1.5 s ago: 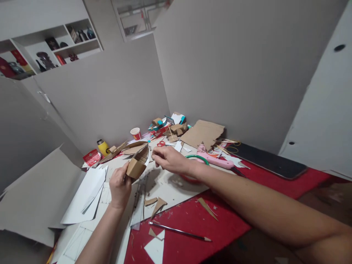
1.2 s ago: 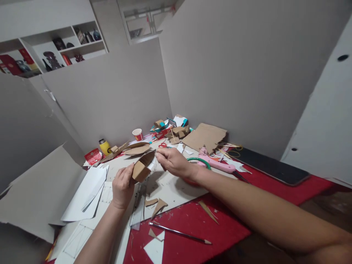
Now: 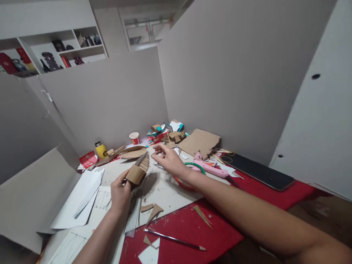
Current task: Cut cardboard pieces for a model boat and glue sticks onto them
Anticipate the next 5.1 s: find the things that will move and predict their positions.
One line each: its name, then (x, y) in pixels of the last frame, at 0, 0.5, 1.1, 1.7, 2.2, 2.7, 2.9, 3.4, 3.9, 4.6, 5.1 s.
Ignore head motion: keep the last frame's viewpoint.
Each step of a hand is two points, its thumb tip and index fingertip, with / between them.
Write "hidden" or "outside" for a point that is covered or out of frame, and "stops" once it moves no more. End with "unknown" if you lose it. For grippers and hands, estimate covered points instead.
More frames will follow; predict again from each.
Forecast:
cardboard boat hull: (142, 163) (149, 166) (150, 168) (149, 167) (149, 167) (144, 165) (142, 164) (147, 167) (144, 164) (145, 164) (138, 173)
curved cardboard strip: (135, 175) (142, 179) (144, 182) (143, 182) (143, 182) (137, 178) (137, 178) (141, 179) (140, 176) (141, 176) (141, 156)
left hand: (129, 179)/(132, 170) (133, 182)/(138, 172) (139, 185)/(142, 171) (139, 186)/(143, 172) (139, 186)/(143, 171) (140, 181)/(142, 172) (141, 180)/(141, 171) (143, 181)/(141, 169) (133, 180)/(135, 170) (134, 180)/(137, 172) (132, 176)/(134, 174)
right hand: (153, 156)/(153, 150) (154, 166)/(151, 164) (152, 166)/(150, 166) (154, 168)/(151, 168) (155, 168)/(150, 168) (152, 163)/(149, 156) (145, 174)/(142, 168) (143, 178)/(145, 179) (142, 176)/(146, 179) (143, 176)/(145, 177) (147, 163)/(149, 166)

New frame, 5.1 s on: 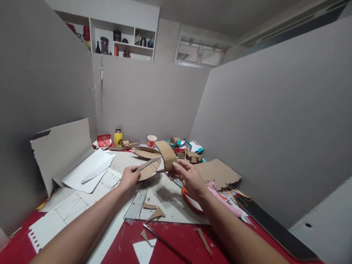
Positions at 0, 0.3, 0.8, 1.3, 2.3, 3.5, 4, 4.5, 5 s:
cardboard boat hull: (149, 169) (139, 167) hidden hidden (158, 160) stops
curved cardboard strip: (167, 155) (166, 157) (157, 159) (163, 174) (154, 177) (163, 180) (163, 174) (157, 165) (162, 176)
left hand: (144, 170)/(145, 168) (134, 162)/(132, 159) (153, 157)/(153, 160) (158, 166)/(156, 168) (152, 166)/(144, 153) (165, 178)/(153, 158) (158, 176)/(152, 156) (147, 177)/(147, 175) (159, 191)/(161, 187)
right hand: (173, 164)/(170, 167) (171, 163)/(170, 166) (163, 172)/(162, 176) (166, 177)/(165, 156) (171, 168)/(171, 173) (170, 168)/(169, 175) (173, 164)/(172, 162) (174, 176)/(166, 154) (174, 171)/(166, 166)

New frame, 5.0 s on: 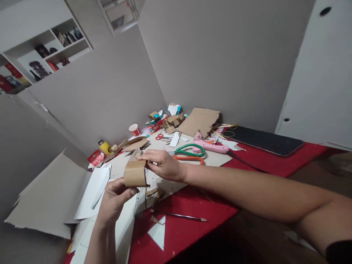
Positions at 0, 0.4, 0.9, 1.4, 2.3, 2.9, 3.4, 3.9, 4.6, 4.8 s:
curved cardboard strip: (135, 174) (134, 172) (136, 173) (133, 170) (134, 167) (138, 165) (124, 149) (129, 149) (133, 153) (133, 154)
left hand: (137, 190)/(137, 185) (131, 183)/(133, 179) (133, 184)/(134, 188) (128, 176)/(129, 179) (127, 172)/(123, 162) (128, 176)/(128, 171) (115, 155)/(117, 153) (126, 155)/(128, 148) (129, 159)/(129, 157) (129, 159)/(129, 158)
right hand: (144, 162)/(136, 162) (144, 162)/(137, 160) (145, 163)/(136, 161) (144, 163)/(138, 162) (147, 168)/(141, 169) (144, 149)/(143, 161) (128, 161)/(129, 153) (129, 157)/(132, 149) (135, 161)/(136, 152) (136, 161)/(136, 153)

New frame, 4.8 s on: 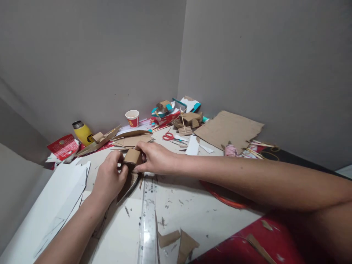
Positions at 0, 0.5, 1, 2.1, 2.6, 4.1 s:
cardboard boat hull: (129, 182) (129, 182) (129, 182) (130, 184) (131, 182) (112, 164)
curved cardboard strip: (132, 157) (133, 160) (132, 161) (133, 164) (134, 163) (109, 151)
left hand: (123, 164)/(123, 163) (122, 169)/(122, 168) (122, 172)/(121, 169) (123, 176)/(123, 170) (125, 175)/(123, 169) (106, 160)/(100, 158)
right hand: (135, 171)/(136, 155) (137, 174)/(136, 157) (138, 175)/(136, 158) (139, 177)/(139, 162) (140, 177)/(140, 161) (121, 165)/(121, 138)

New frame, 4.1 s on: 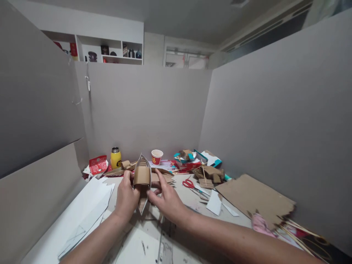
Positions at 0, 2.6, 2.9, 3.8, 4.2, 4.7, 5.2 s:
cardboard boat hull: (142, 188) (198, 225) stops
curved cardboard strip: (142, 176) (219, 256) (238, 263) outside outside outside outside
right hand: (149, 192)/(153, 169) outside outside outside outside outside outside

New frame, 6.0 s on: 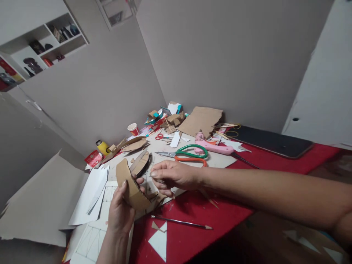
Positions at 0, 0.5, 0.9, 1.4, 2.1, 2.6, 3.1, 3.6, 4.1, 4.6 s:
curved cardboard strip: (130, 187) (127, 182) (125, 182) (125, 185) (129, 186) (124, 180) (130, 184) (135, 188) (142, 189) (145, 182)
left hand: (127, 181)/(132, 177) (145, 188)/(138, 179) (146, 190)/(141, 184) (144, 194)/(137, 185) (136, 184)/(138, 182) (135, 184)/(133, 181) (133, 183)/(132, 174) (131, 182)/(119, 168) (147, 198)/(139, 171) (145, 191)/(136, 174)
right hand: (152, 175)/(161, 183) (148, 179)/(147, 188) (149, 186)/(148, 193) (153, 189)/(149, 189) (153, 192)/(155, 193) (155, 205)/(161, 209) (156, 208)/(171, 209) (150, 204)/(140, 177) (152, 199)/(139, 179) (150, 190)/(144, 180)

